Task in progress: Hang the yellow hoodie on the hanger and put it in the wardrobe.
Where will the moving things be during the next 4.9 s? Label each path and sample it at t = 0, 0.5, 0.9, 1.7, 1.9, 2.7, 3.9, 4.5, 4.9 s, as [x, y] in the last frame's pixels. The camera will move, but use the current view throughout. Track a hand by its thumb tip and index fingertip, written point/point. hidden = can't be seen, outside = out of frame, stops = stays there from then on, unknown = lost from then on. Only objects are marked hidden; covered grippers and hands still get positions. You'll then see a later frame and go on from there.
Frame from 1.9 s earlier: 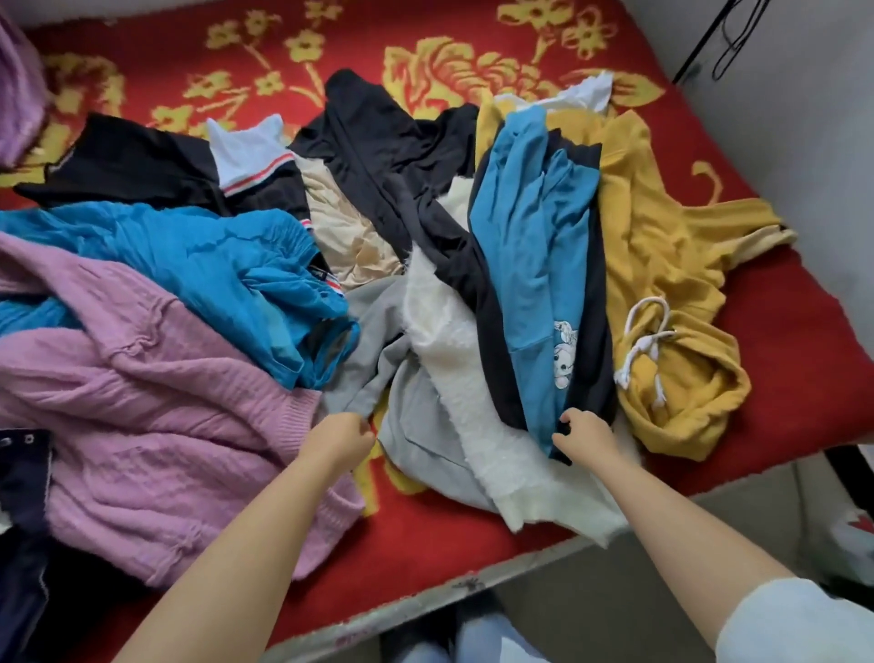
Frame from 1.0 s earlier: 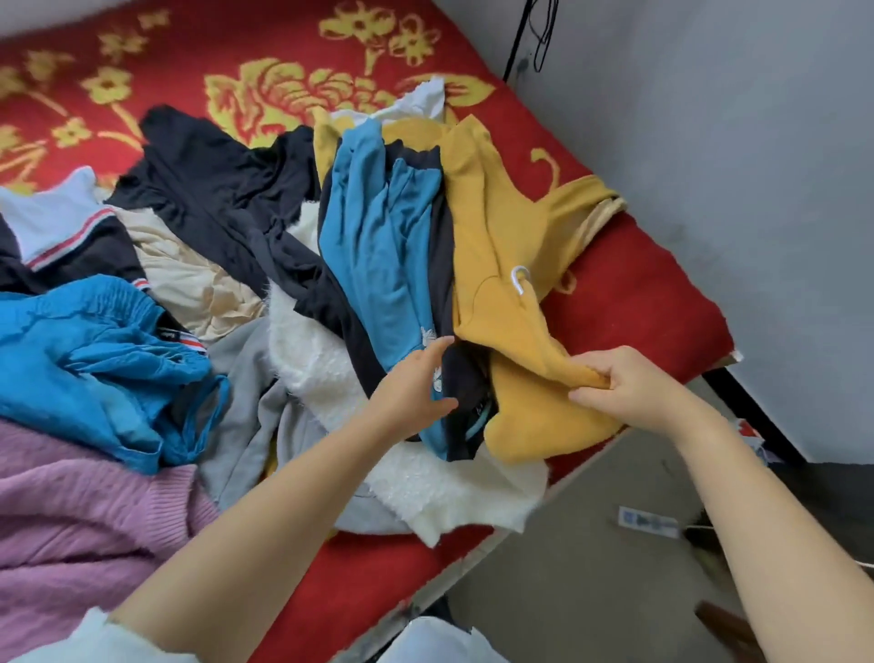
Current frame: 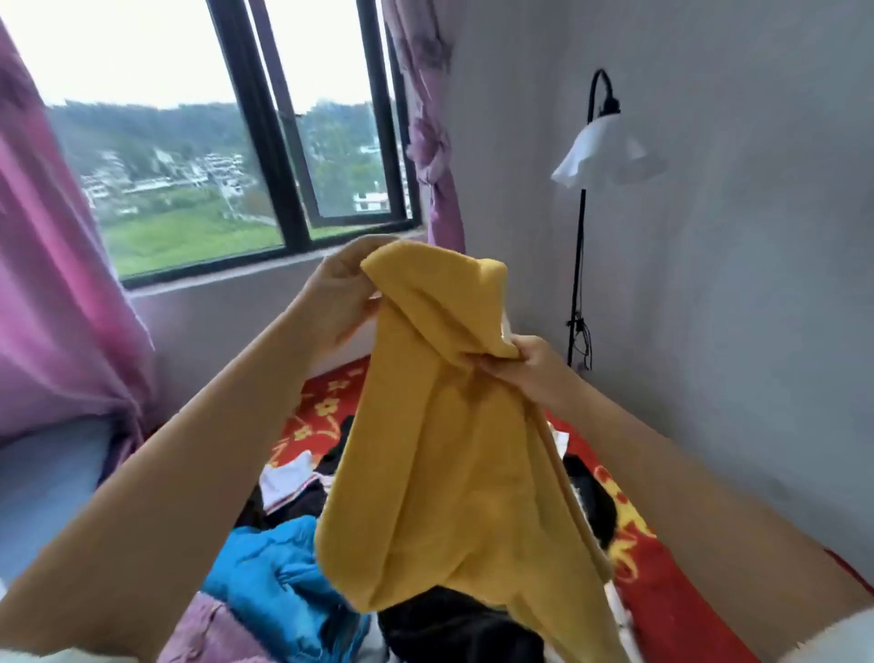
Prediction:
yellow hoodie: [451, 451] [405, 437] [400, 456] outside [446, 659] [451, 648] hidden hidden hidden
left hand: [396, 270]/[425, 251] [305, 492]/[327, 423] [326, 499]/[320, 440] [382, 621]/[371, 626] [395, 648]/[392, 650] [427, 617]/[436, 583] unknown
right hand: [470, 359]/[470, 364] [423, 245]/[418, 266] [444, 273]/[448, 302] [492, 556]/[498, 575] [483, 588]/[490, 577] [515, 629]/[499, 623] unknown

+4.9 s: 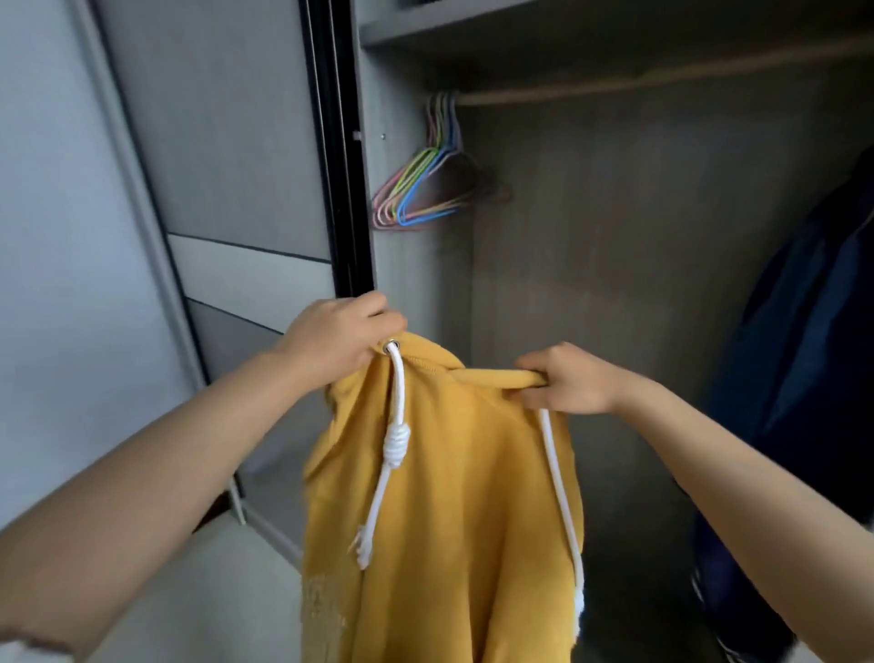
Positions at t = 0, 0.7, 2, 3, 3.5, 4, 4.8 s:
yellow hoodie: [444, 506] [329, 304] [330, 281] [334, 277] [357, 273] [378, 289] [372, 312]
pink wire hanger: [448, 178] [412, 172] [410, 173] [418, 168] [429, 159] [456, 166] [476, 167]
left hand: [366, 341]/[391, 329] [329, 197]/[340, 195] [342, 219]/[347, 216] [334, 222]/[356, 205] [369, 217]/[407, 197] [363, 230]/[379, 218] [381, 228]/[393, 227]
right hand: [509, 393]/[536, 394] [406, 190]/[415, 203] [424, 176]/[411, 185] [430, 175]/[416, 175] [413, 173]/[407, 172] [431, 172]/[428, 171] [479, 168]/[469, 165]

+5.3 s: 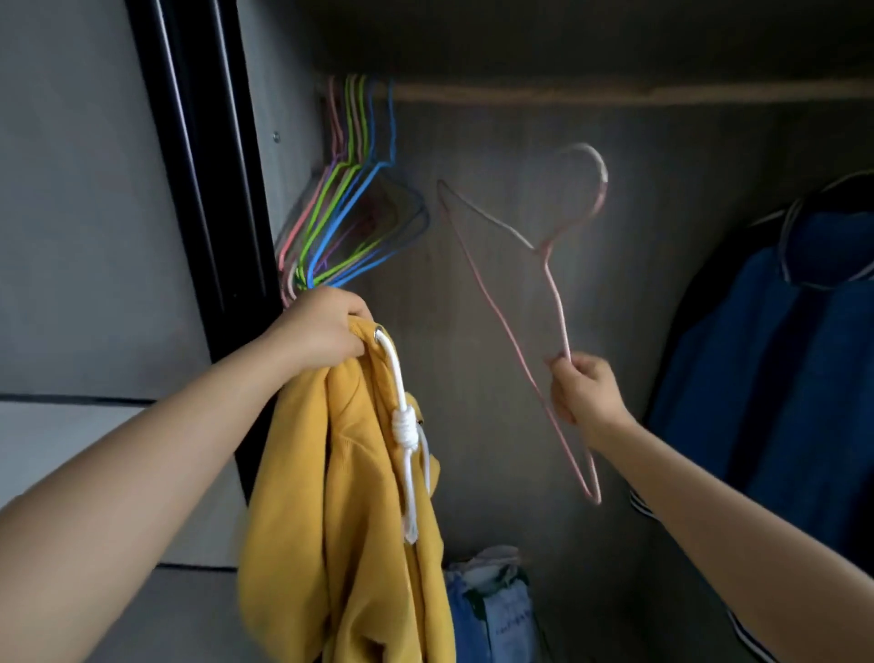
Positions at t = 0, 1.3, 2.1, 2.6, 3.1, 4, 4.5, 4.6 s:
yellow hoodie: [348, 506] hidden outside outside outside outside outside outside
pink wire hanger: [539, 308] outside outside outside outside outside outside outside
left hand: [353, 345]/[371, 334] outside outside outside outside outside outside outside
right hand: [553, 364]/[558, 386] outside outside outside outside outside outside outside

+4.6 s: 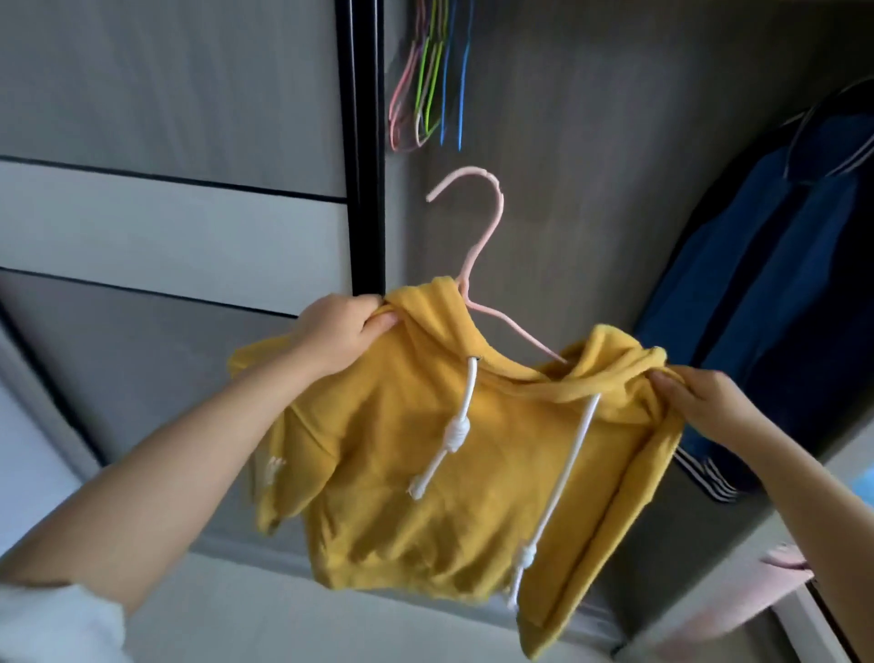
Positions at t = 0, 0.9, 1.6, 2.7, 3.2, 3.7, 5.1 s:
yellow hoodie: [464, 465] [503, 469] [568, 464] [557, 449] [646, 385] [701, 287] [756, 230]
pink wire hanger: [471, 321] [492, 308] [601, 284] [556, 274] [623, 223] [730, 167] [828, 74]
left hand: [401, 310]/[377, 314] [426, 294]/[408, 314] [410, 315]/[384, 326] [551, 256]/[515, 269] [607, 215]/[583, 238] [737, 159]/[691, 174] [699, 66]/[719, 7]
right hand: [635, 376]/[643, 399] [603, 369]/[594, 363] [686, 340]/[695, 354] [748, 392]/[767, 416] outside [777, 206]/[778, 216] [831, 110]/[856, 114]

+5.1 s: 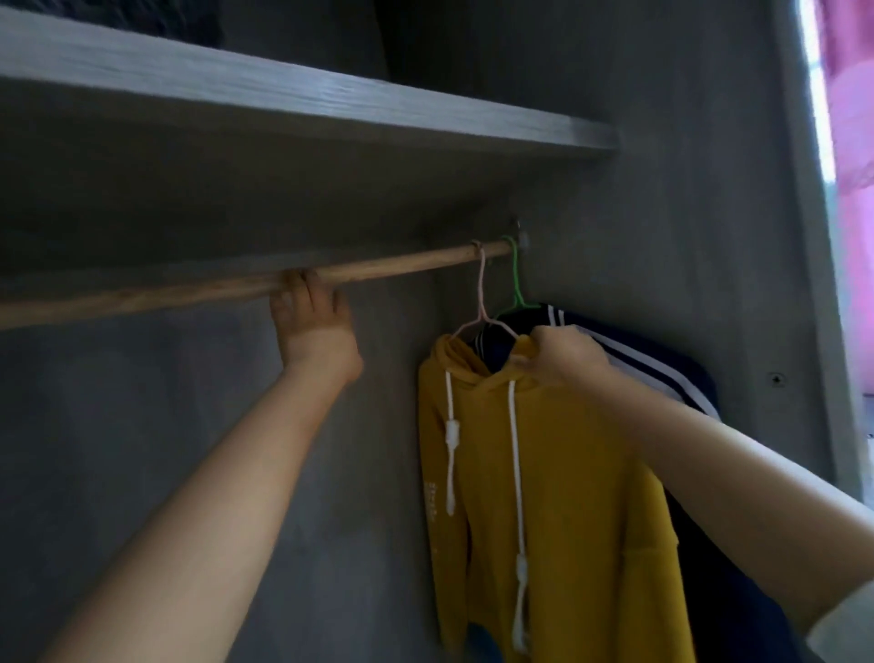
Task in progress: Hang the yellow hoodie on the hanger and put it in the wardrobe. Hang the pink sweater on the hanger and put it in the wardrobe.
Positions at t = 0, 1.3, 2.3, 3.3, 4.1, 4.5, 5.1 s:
left hand: [353, 349]/[336, 286] outside outside outside outside outside outside

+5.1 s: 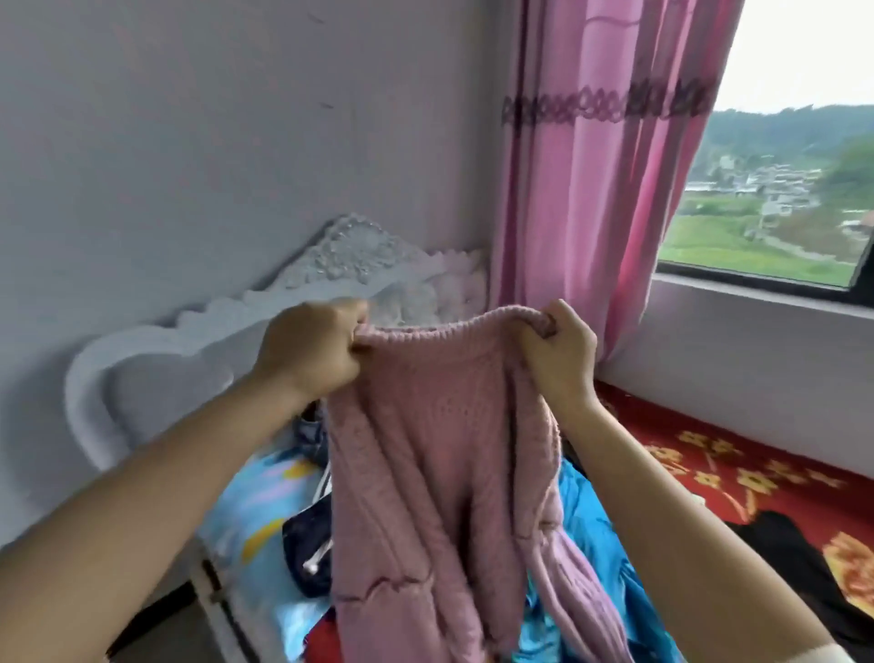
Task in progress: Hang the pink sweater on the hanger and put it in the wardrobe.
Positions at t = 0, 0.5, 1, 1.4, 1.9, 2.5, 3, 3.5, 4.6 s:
pink knit sweater: [451, 485] outside hidden hidden hidden hidden hidden hidden hidden
right hand: [526, 321]/[552, 337] outside unknown

